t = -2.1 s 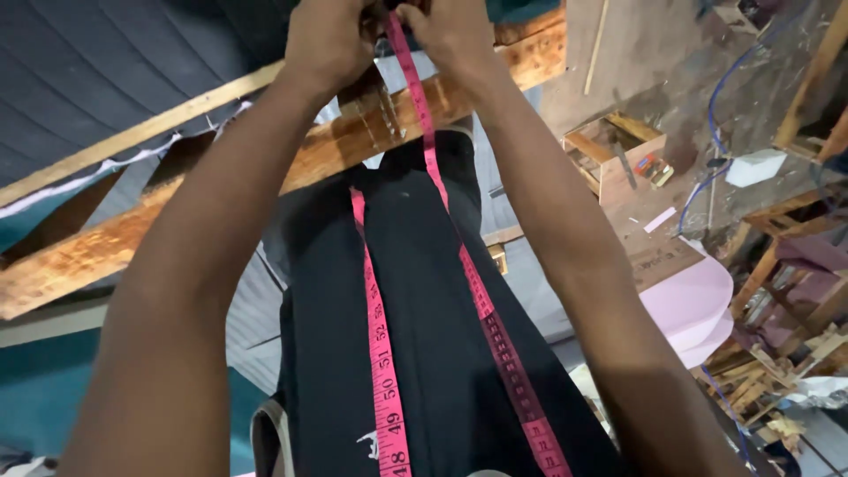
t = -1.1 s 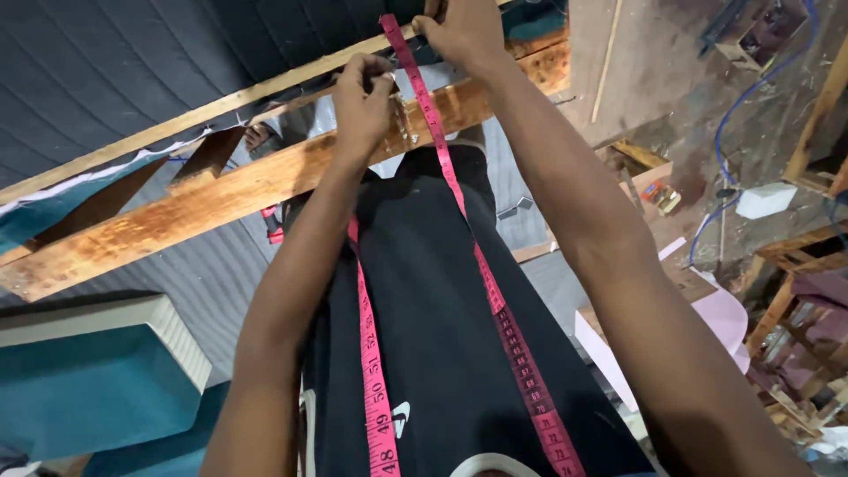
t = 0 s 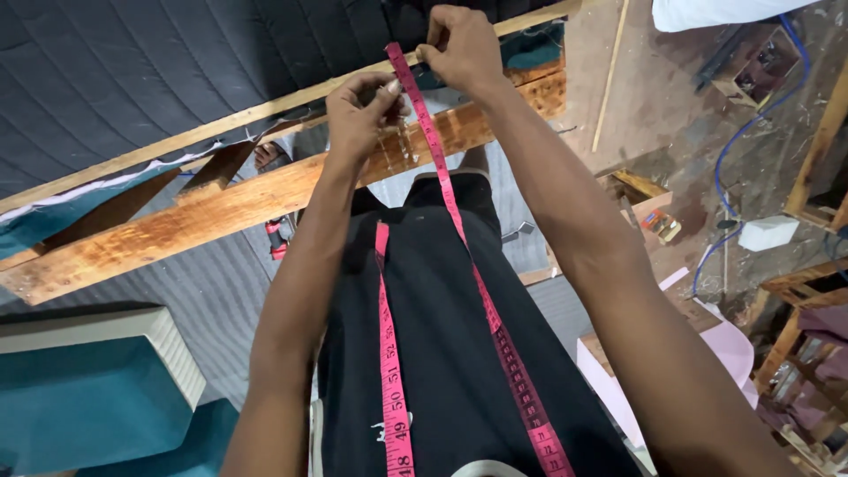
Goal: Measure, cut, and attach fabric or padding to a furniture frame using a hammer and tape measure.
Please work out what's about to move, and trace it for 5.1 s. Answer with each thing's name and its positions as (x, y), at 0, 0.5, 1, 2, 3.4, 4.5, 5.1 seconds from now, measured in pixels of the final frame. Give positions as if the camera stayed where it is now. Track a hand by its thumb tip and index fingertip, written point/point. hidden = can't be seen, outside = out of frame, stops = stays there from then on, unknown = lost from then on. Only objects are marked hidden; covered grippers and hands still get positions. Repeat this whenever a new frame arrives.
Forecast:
wooden-handled hammer: hidden hidden outside hidden hidden hidden (449, 81)
left hand: (394, 84)/(393, 81) (371, 65)/(383, 52) (412, 8)/outside (409, 32)/(403, 29) (413, 46)/(409, 40) stops
right hand: (419, 50)/(437, 44) (417, 51)/(435, 44) (423, 48)/(433, 39) (418, 42)/(435, 36) (419, 38)/(434, 32) (483, 2)/(491, 5) (470, 122)/(481, 117)

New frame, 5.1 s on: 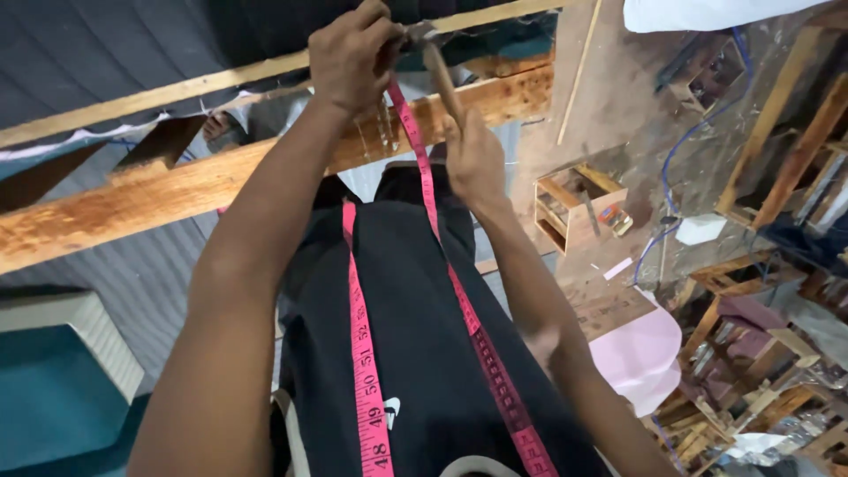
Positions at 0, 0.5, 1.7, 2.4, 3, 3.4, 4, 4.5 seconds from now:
wooden-handled hammer: (441, 80) (446, 85) (464, 82) (441, 76) (465, 77) (442, 72) (402, 11) (329, 3)
pink tape measure: (427, 186) (427, 186) (427, 186) (427, 186) (427, 186) (427, 186) (427, 186) (457, 214)
left hand: (398, 41)/(395, 36) (406, 42)/(399, 37) (406, 38)/(402, 33) (398, 37)/(394, 8) (387, 44)/(382, 19) (382, 34)/(373, 18) (402, 131)/(390, 130) (452, 208)/(442, 196)
right hand: (457, 123)/(467, 118) (445, 127)/(452, 133) (455, 118)/(460, 123) (445, 119)/(457, 116) (447, 117)/(453, 106) (442, 107)/(452, 104) (417, 66)/(435, 51) (419, 98)/(442, 74)

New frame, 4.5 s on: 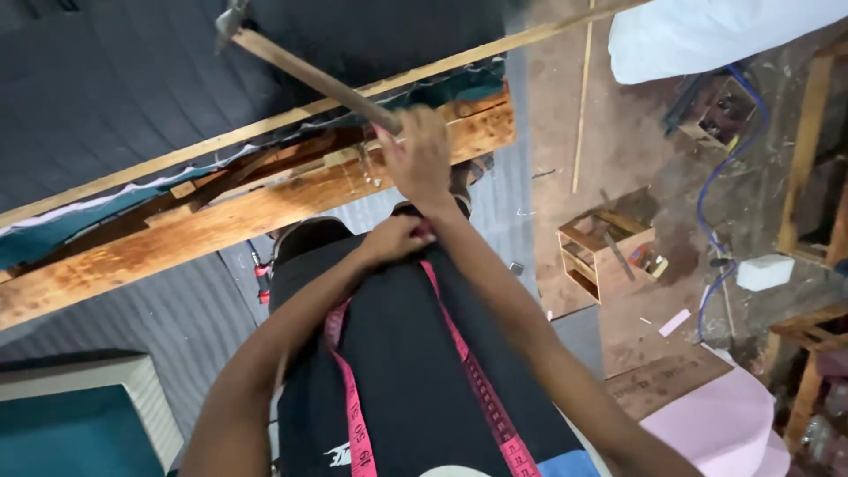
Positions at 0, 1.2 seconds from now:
wooden-handled hammer: (307, 74) (271, 55)
pink tape measure: (425, 238) (460, 172)
long thin wooden strip: (298, 114) (337, 87)
left hand: (431, 239)/(425, 231) (442, 43)/(439, 39)
right hand: (377, 136)/(395, 116) (468, 72)/(463, 76)

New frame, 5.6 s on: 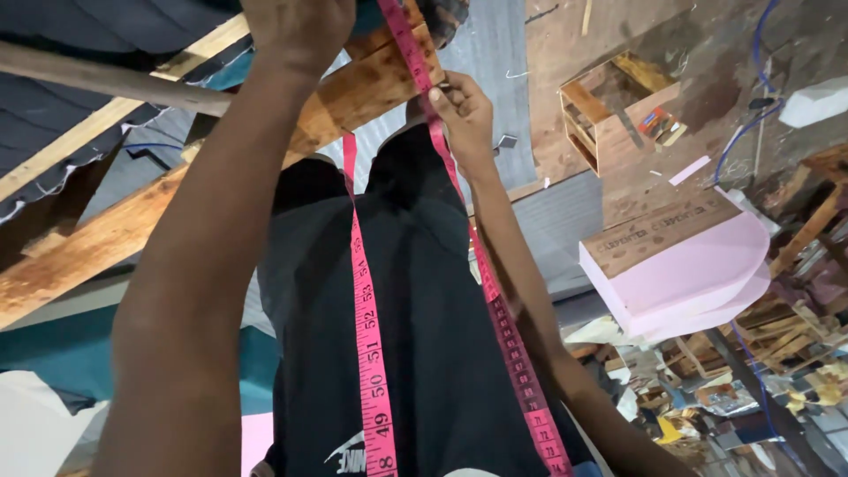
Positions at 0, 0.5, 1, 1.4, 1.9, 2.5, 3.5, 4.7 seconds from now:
pink tape measure: (441, 139) (445, 141) (440, 123) (442, 118) (442, 120) (430, 97) (435, 75) (449, 100)
long thin wooden strip: hidden hidden (195, 57) (196, 50) (232, 61) (263, 71) (272, 55) (277, 51)
right hand: (436, 91)/(435, 83) (436, 96)/(438, 93) (435, 96)/(440, 96) (436, 98)/(442, 96) (441, 81)/(445, 77) (418, 3)/outside outside outside

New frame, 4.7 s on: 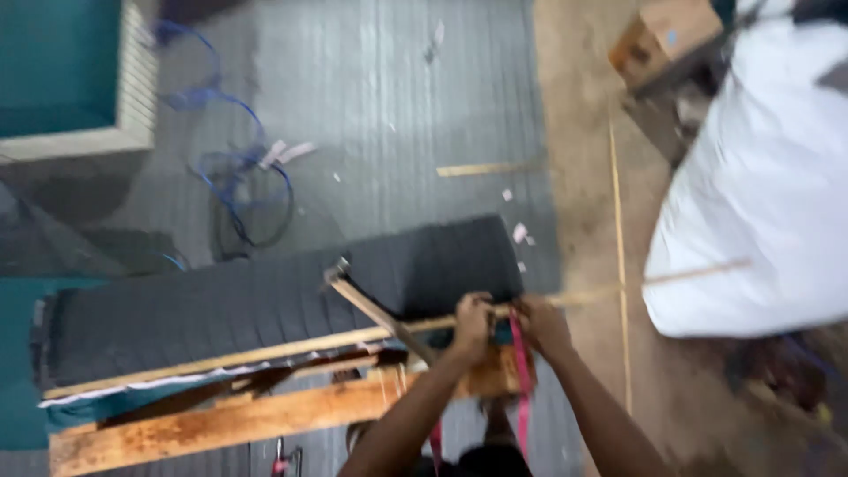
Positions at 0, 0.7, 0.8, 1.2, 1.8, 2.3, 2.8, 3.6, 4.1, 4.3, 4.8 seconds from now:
pink tape measure: (522, 384) (544, 385) (543, 389) (540, 390) (543, 391) (547, 387) (552, 385) (560, 381) (560, 384) (561, 382) (555, 386)
long thin wooden strip: (424, 325) (471, 308) (470, 310) (467, 309) (472, 310) (476, 311) (451, 316) stops
left hand: (489, 307)/(491, 298) (501, 341)/(503, 328) (498, 342)/(502, 331) (488, 333)/(492, 335) (445, 319)/(459, 321) (477, 319)/(487, 319) (510, 309)/(510, 302) (527, 289)/(523, 289) stops
right hand: (515, 313)/(515, 306) (534, 300)/(537, 292) (533, 300)/(535, 293) (531, 301)/(533, 294) (535, 301)/(537, 295) (534, 302)/(536, 297) (532, 302)/(535, 297) (532, 298)/(534, 293) (535, 308)/(533, 294) (537, 304)/(537, 287) (536, 312)/(530, 287)

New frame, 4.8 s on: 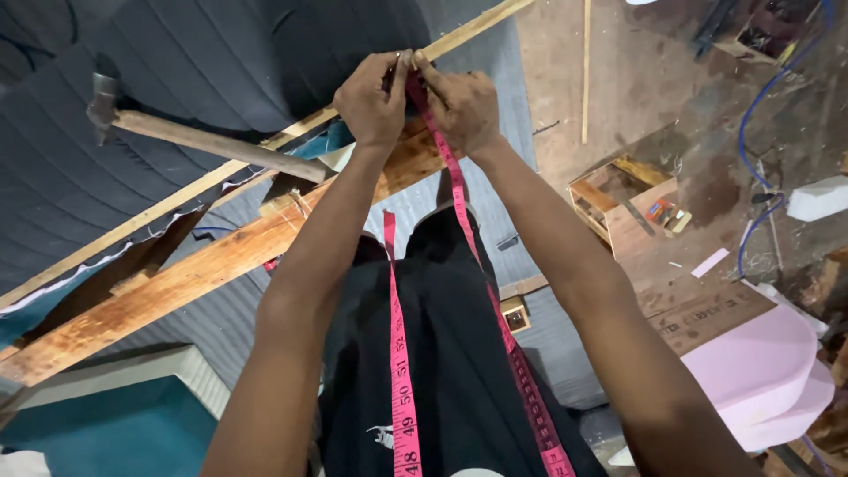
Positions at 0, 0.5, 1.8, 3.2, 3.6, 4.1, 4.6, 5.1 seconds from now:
wooden-handled hammer: (205, 142) (205, 142) (205, 142) (460, 95) (476, 107) (474, 117) (453, 116) (459, 102)
pink tape measure: (458, 192) (459, 198) (439, 194) stops
long thin wooden strip: (315, 119) (315, 123) (334, 114) (332, 106) stops
left hand: (408, 55)/(404, 59) (406, 62)/(402, 62) (413, 79)/(410, 63) (413, 64)/(408, 59) (413, 63)/(407, 59) (413, 59)/(409, 60) (414, 65)/(411, 57) (416, 66)/(412, 56)
right hand: (432, 89)/(417, 53) (428, 92)/(416, 55) (445, 103)/(430, 62) (479, 153)/(479, 163) (482, 163)/(493, 173) (477, 168)/(485, 170) (470, 165)/(476, 170) (476, 146)/(480, 145)

